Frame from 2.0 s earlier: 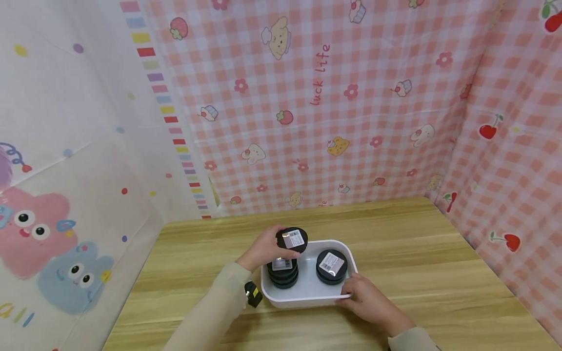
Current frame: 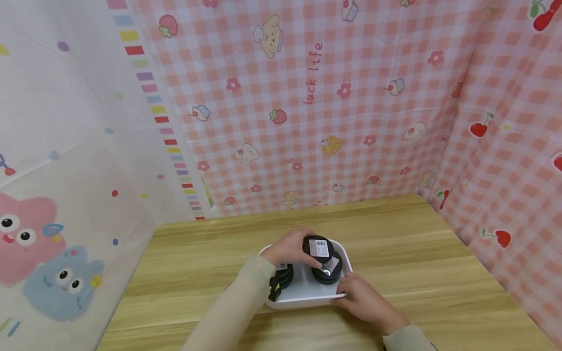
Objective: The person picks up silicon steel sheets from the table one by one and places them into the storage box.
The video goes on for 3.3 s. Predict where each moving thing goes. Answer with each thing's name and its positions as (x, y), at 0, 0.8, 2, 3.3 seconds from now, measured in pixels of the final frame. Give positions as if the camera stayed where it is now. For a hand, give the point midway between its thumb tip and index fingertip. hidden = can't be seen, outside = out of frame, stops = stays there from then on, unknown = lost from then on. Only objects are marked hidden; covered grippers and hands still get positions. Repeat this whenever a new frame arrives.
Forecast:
black round silicon steel sheet with barcode label: (318, 249) (323, 253) (327, 259) (326, 259)
left hand: (316, 246) (320, 250) (323, 256) (310, 247)

